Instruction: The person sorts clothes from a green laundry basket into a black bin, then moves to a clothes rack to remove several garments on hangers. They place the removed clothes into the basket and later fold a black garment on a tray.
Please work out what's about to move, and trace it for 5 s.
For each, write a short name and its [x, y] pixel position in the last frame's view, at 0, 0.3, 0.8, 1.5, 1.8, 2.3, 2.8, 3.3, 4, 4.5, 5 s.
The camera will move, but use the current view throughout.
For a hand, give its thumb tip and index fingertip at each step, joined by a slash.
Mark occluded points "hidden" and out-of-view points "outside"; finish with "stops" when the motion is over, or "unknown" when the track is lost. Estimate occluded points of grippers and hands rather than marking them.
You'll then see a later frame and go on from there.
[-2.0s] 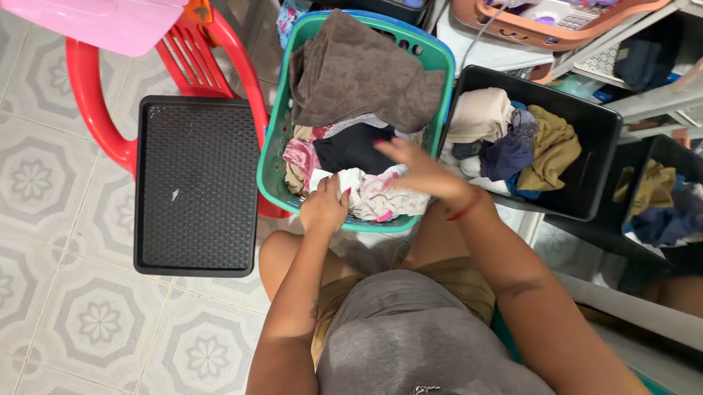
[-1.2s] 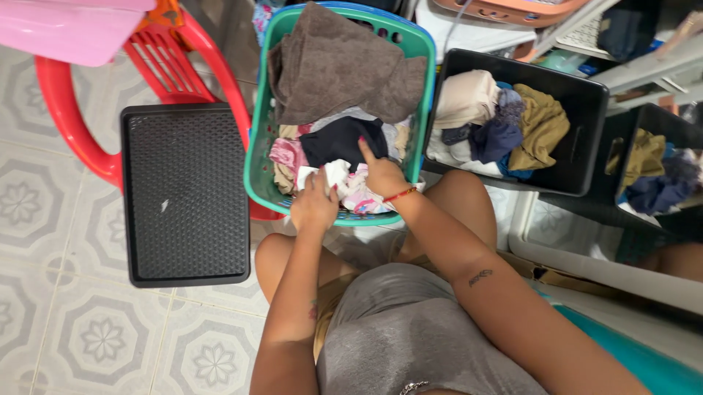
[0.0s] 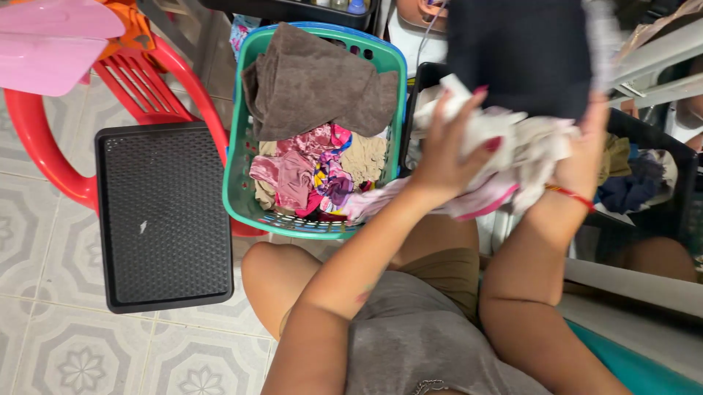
bundle of black and white clothes: [511, 104] [527, 111] [477, 137] [477, 137] [462, 130] [469, 135] [461, 135] hidden hidden hidden hidden
white and pink floral garment: [456, 202] [433, 165] [392, 187] [500, 109] [500, 109] [500, 109] [500, 109] hidden hidden hidden hidden
bundle of pink, multicolored and beige clothes: [316, 168] [316, 168] [316, 168] [316, 168] [315, 168] [316, 168] [327, 151] [543, 94] [494, 121] stops
brown towel: [315, 86] [315, 86] [315, 86] [315, 86] [315, 86] [315, 86] [315, 86] [315, 86] [315, 86] [305, 110] [513, 57]
left hand: [481, 155]/[470, 107] [407, 160]/[405, 146] [303, 204]/[295, 197] [297, 206]/[290, 185] [307, 204]/[311, 173] [324, 206]/[332, 166] [337, 158]/[336, 133] [540, 174]/[586, 132] [255, 184]/[238, 170] [257, 186]/[249, 172] [266, 186]/[259, 176]
right hand: [570, 117]/[583, 89] [498, 133]/[537, 112] [421, 184]/[418, 179] [396, 152]/[400, 144] [437, 156]/[456, 141] [475, 139]/[479, 130] [376, 184]/[386, 119] [446, 155]/[489, 112] [401, 140]/[407, 110] [341, 132]/[338, 94] [555, 116]/[597, 77]

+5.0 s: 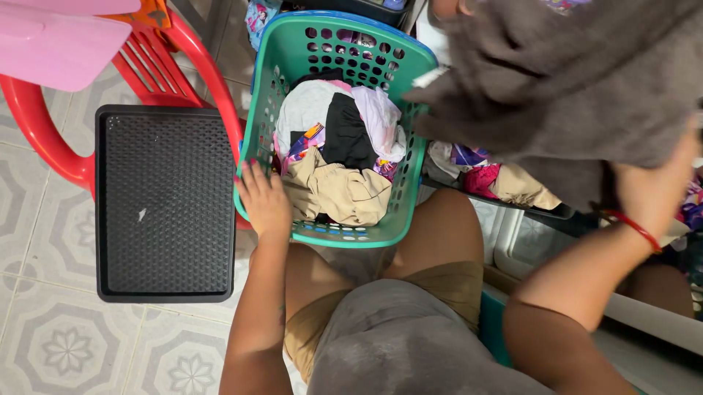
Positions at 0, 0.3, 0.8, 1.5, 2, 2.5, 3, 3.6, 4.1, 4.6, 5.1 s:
green laundry basket: [335, 129] [337, 130] [337, 130] [337, 130] [343, 134] [351, 132] [349, 131] [333, 132] [330, 133] stops
brown towel: [566, 82] [496, 130] [472, 117] stops
beige garment: [338, 191] [338, 191] [334, 194] [574, 122] [555, 143] [555, 143] [555, 143] [555, 143] hidden hidden hidden
bundle of gray, black, pink and mustard clothes: [338, 123] [338, 123] [338, 123] [338, 123] [338, 123] [311, 140] [321, 150] [355, 155] [596, 127] [534, 136] [533, 132]
left hand: [278, 185]/[272, 175] [312, 195]/[287, 163] [347, 196]/[344, 177] [328, 158]/[315, 129] [255, 192]/[251, 167] [260, 190]/[253, 166] [262, 189]/[253, 167] [255, 187]/[250, 167] stops
right hand: [598, 147]/[650, 112] [470, 174]/[492, 141] [469, 157]/[481, 133] [549, 135]/[598, 113] [464, 137]/[483, 114] [340, 138]/[346, 86] [336, 150]/[337, 109] [397, 146]/[402, 126] [665, 149]/[681, 129] [563, 163]/[607, 157] [600, 134]/[632, 126]

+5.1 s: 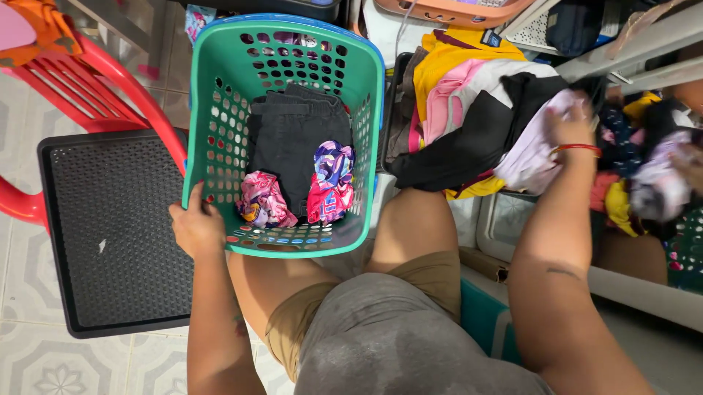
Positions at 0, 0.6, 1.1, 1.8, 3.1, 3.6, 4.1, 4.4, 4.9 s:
bundle of gray, black, pink and mustard clothes: [489, 115] [490, 114] [489, 111] [462, 69] stops
pink and purple printed garments: [305, 191] [305, 191] [305, 191] [308, 183] [408, 85] [452, 120] [463, 117] [499, 117] [495, 127]
stack of folded dark pants: [297, 140] [297, 140] [297, 140] [297, 140] [297, 140] [297, 140] [297, 140] [297, 140] [291, 154]
left hand: [207, 204]/[200, 185] [208, 206]/[201, 185] [210, 204]/[199, 183] [220, 203]/[211, 190] [213, 200]/[208, 192] [213, 203]/[207, 198] [213, 201]/[209, 196] [215, 201]/[211, 196] [218, 201]/[206, 188]
right hand: [559, 108]/[591, 97] [477, 153]/[493, 157] [429, 160]/[448, 166] [322, 200]/[320, 200] [525, 103]/[533, 102] [428, 137]/[430, 113] [402, 121]/[408, 117] [553, 111]/[576, 102] [318, 110]/[331, 99]

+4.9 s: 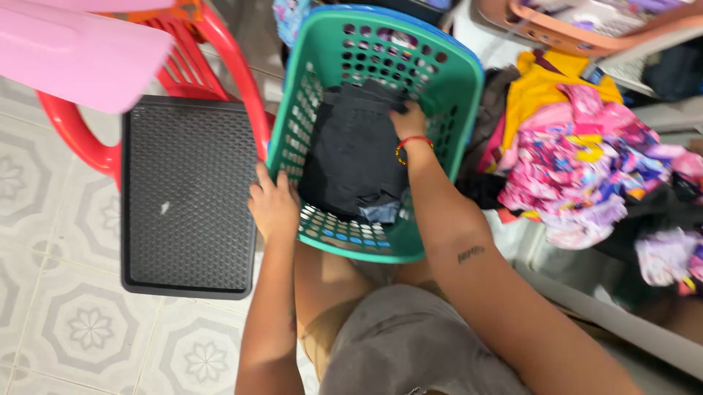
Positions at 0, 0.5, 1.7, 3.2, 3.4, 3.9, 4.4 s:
green laundry basket: [373, 134] [379, 130] [383, 127] [339, 151] [365, 141] [363, 138] [360, 136]
stack of folded dark pants: [357, 151] [362, 149] [353, 152] [600, 142] outside [636, 137] [631, 150]
right hand: [393, 111]/[407, 102] [388, 121]/[412, 121] [361, 135]/[375, 119] outside outside [691, 181]/[669, 163] [642, 148]/outside

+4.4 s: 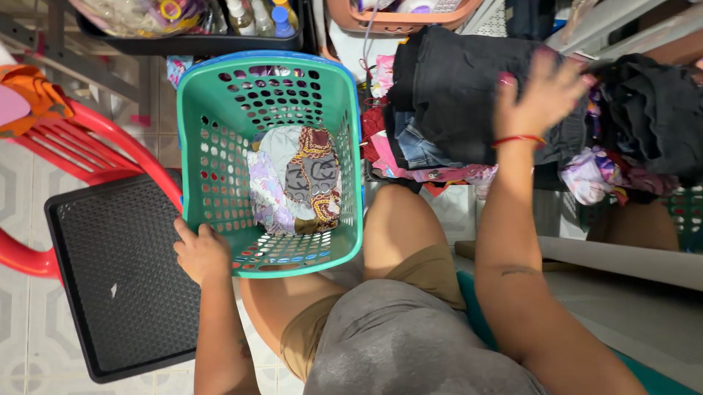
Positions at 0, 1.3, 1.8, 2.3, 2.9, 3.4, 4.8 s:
green laundry basket: [270, 165] [293, 149] [292, 146] [292, 145] [293, 143] [290, 143] [287, 147]
stack of folded dark pants: [483, 101] [398, 129] stops
bundle of lilac, gray and olive clothes: [279, 179] [280, 180] [282, 185] [281, 182] [287, 184] [288, 185] [289, 194]
right hand: [502, 95]/[541, 67] [275, 166]/[274, 136] [278, 157]/[297, 134] [278, 153]/[294, 134] [288, 142]/[305, 141] [292, 149]/[291, 140] [286, 162]/[295, 155]

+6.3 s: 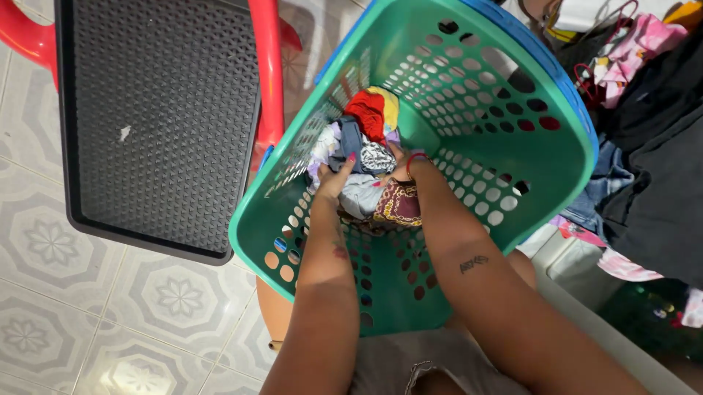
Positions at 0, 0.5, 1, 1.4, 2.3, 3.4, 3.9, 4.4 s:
green laundry basket: [415, 170] [415, 170] [415, 170] [415, 170] [415, 170] [423, 174] [551, 366] [401, 166]
bundle of lilac, gray and olive clothes: [357, 157] [359, 154] outside outside outside stops
yellow and brown patterned garments: [398, 202] [398, 202] [398, 202] [398, 202] [380, 137] [439, 125] outside outside
left hand: [353, 159]/[323, 162] [346, 157]/[337, 151] outside outside [360, 160]/[338, 134] [444, 144]/[451, 129] outside [290, 138]/[263, 107]
right hand: [380, 186]/[392, 144] [382, 184]/[382, 163] [675, 304]/outside outside [665, 216]/outside [486, 206]/[537, 162] outside outside

